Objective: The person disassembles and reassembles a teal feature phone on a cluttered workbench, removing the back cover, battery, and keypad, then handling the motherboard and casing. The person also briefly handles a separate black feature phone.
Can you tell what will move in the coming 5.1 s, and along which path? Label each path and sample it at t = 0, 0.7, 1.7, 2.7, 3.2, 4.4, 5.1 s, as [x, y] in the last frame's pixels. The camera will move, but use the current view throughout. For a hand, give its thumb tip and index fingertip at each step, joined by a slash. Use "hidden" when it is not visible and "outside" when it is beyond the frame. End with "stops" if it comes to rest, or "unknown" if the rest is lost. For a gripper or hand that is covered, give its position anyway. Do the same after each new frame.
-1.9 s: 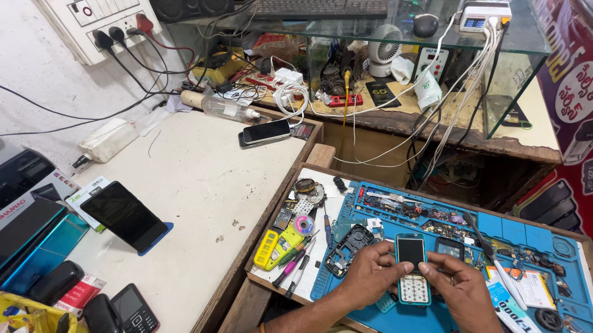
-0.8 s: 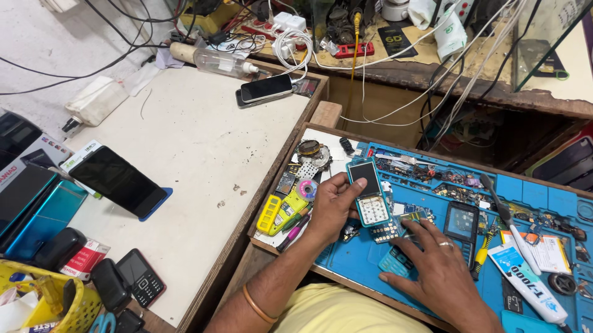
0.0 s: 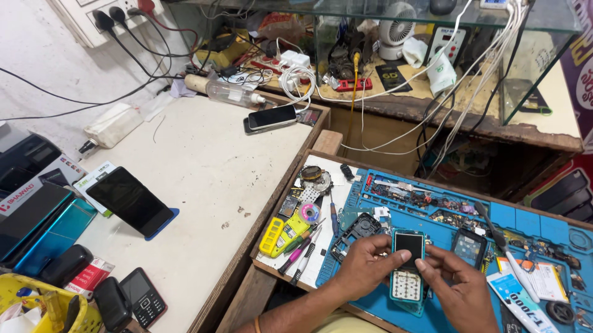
teal phone body with white keypad membrane: [408, 266] [409, 266] [407, 273] [405, 263] [402, 263] [385, 240] [383, 244]
left hand: [405, 254]/[409, 251] [402, 256]/[411, 249] [402, 258]/[409, 251] [397, 246]/[405, 243] [394, 244]/[403, 242] [375, 224]/[383, 222] [375, 228]/[382, 225]
right hand: [422, 267]/[423, 247] [426, 270]/[425, 251] [416, 280]/[422, 240] [415, 276]/[422, 238] [414, 274]/[417, 236] [404, 308]/[412, 244] [412, 322]/[415, 253]

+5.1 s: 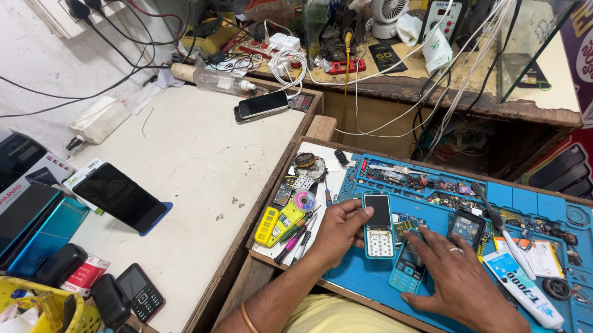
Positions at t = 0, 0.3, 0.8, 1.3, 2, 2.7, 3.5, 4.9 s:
teal phone body with white keypad membrane: [378, 226] [379, 225] [392, 236] [392, 235] [400, 238] [403, 239] [411, 258] [413, 251]
left hand: [369, 210]/[376, 207] [371, 209]/[377, 207] [384, 217]/[391, 217] [384, 215]/[392, 216] [391, 227]/[399, 217] [394, 236]/[400, 218] [403, 248]/[411, 229] [402, 243]/[410, 230]
right hand: [409, 301]/[411, 233] [410, 298]/[411, 235] [416, 255]/[419, 232] [411, 256]/[410, 239] [414, 253]/[419, 228] [418, 253]/[424, 221] [409, 269]/[416, 219] [427, 253]/[428, 226]

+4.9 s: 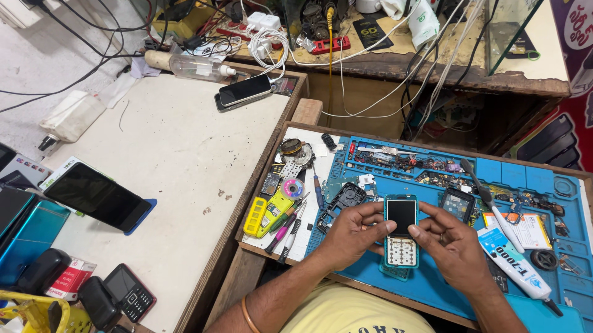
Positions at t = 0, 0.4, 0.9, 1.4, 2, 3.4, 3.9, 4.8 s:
teal phone body with white keypad membrane: [401, 231] [398, 232] [368, 204] [368, 210] [388, 240] [408, 248] [406, 231] [387, 225]
teal phone front cover with keypad: [396, 272] [396, 272] [398, 248] [396, 255] [396, 244] [390, 238] [394, 226] [402, 220]
left hand: [390, 225]/[398, 211] [387, 223]/[393, 209] [359, 196]/[364, 188] [360, 200]/[364, 193] [389, 231]/[400, 221] [388, 228]/[396, 221] [393, 228]/[393, 209] [389, 230]/[381, 203]
right hand: [415, 233]/[416, 206] [412, 233]/[412, 204] [392, 290]/[399, 208] [403, 291]/[396, 223] [400, 284]/[404, 207] [391, 281]/[402, 204] [381, 261]/[409, 189] [399, 242]/[409, 199]

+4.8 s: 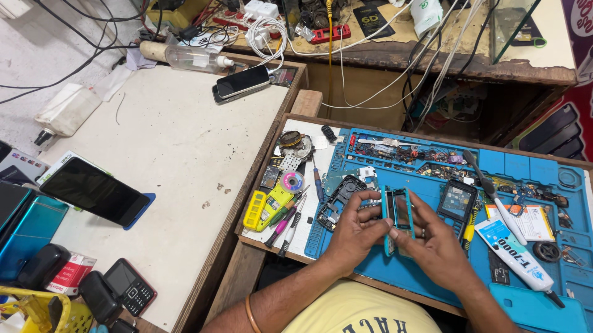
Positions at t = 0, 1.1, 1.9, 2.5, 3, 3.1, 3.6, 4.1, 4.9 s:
teal phone body with white keypad membrane: [386, 217] [365, 198] [371, 199] [371, 200] [372, 201] [371, 202] [365, 192] [364, 197] [375, 202]
teal phone front cover with keypad: [401, 213] [404, 225] [406, 233] [403, 233] [405, 236] [405, 236] [403, 229] [396, 239] [404, 243]
left hand: [388, 223]/[380, 196] [387, 208]/[363, 177] [394, 215]/[377, 182] [395, 215]/[380, 185] [389, 207]/[380, 187] [388, 206]/[379, 187] [385, 201]/[371, 182] [383, 203]/[370, 184] [395, 217]/[381, 189]
right hand: [398, 235]/[408, 192] [411, 226]/[409, 197] [416, 220]/[403, 201] [397, 232]/[408, 192] [395, 235]/[404, 188] [392, 236]/[405, 187] [394, 228]/[402, 201] [385, 236]/[397, 207] [410, 225]/[422, 197]

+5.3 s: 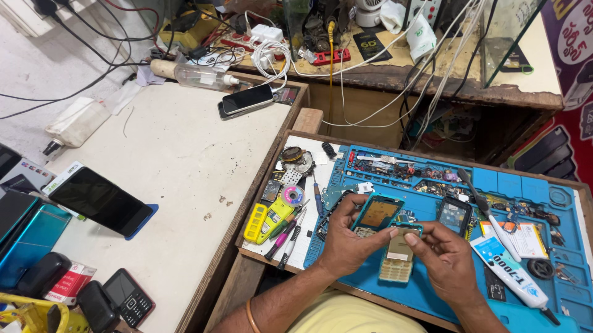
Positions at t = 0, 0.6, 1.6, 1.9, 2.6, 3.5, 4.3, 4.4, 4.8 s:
teal phone body with white keypad membrane: [374, 217] [371, 217] [365, 218] [363, 217] [364, 218] [361, 216] [375, 237] stops
teal phone front cover with keypad: [400, 253] [405, 253] [395, 243] [392, 240] [394, 238] [385, 242] [404, 252] [402, 253] [399, 260]
left hand: [393, 232]/[379, 205] [383, 219]/[375, 202] [385, 226]/[369, 201] [384, 225]/[366, 200] [381, 222]/[368, 202] [379, 228]/[365, 205] [394, 251]/[379, 227] [393, 249]/[377, 225] [396, 250]/[382, 222]
right hand: [411, 240]/[405, 232] [419, 235]/[411, 223] [412, 231]/[400, 224] [397, 255]/[396, 234] [400, 245]/[399, 237] [390, 259]/[392, 245] [423, 252]/[422, 238] [418, 250]/[416, 235] [414, 253]/[413, 242]

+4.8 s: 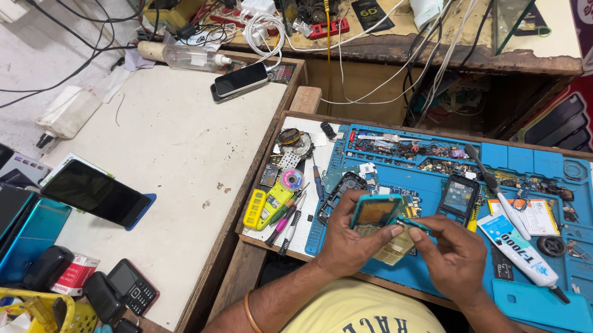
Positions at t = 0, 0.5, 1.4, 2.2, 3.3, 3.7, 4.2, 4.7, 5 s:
teal phone body with white keypad membrane: [373, 216] [375, 216] [365, 193] [357, 188] [381, 201] [376, 211] [375, 217] [369, 236] [374, 240]
teal phone front cover with keypad: [400, 240] [393, 247] [395, 208] [396, 215] [407, 202] [395, 210] [432, 215] [459, 218] [452, 218]
left hand: [397, 231]/[381, 202] [395, 231]/[378, 205] [377, 195]/[376, 178] [378, 187]/[366, 168] [364, 184]/[380, 182] [371, 183]/[388, 176] [388, 189]/[392, 172] [391, 210]/[383, 191] [398, 204]/[398, 185]
right hand: [416, 233]/[415, 221] [407, 226]/[408, 222] [387, 233]/[392, 209] [406, 219]/[398, 214] [416, 207]/[405, 202] [403, 215]/[396, 214] [429, 211]/[427, 223] [448, 211]/[448, 231] [439, 210]/[442, 228]

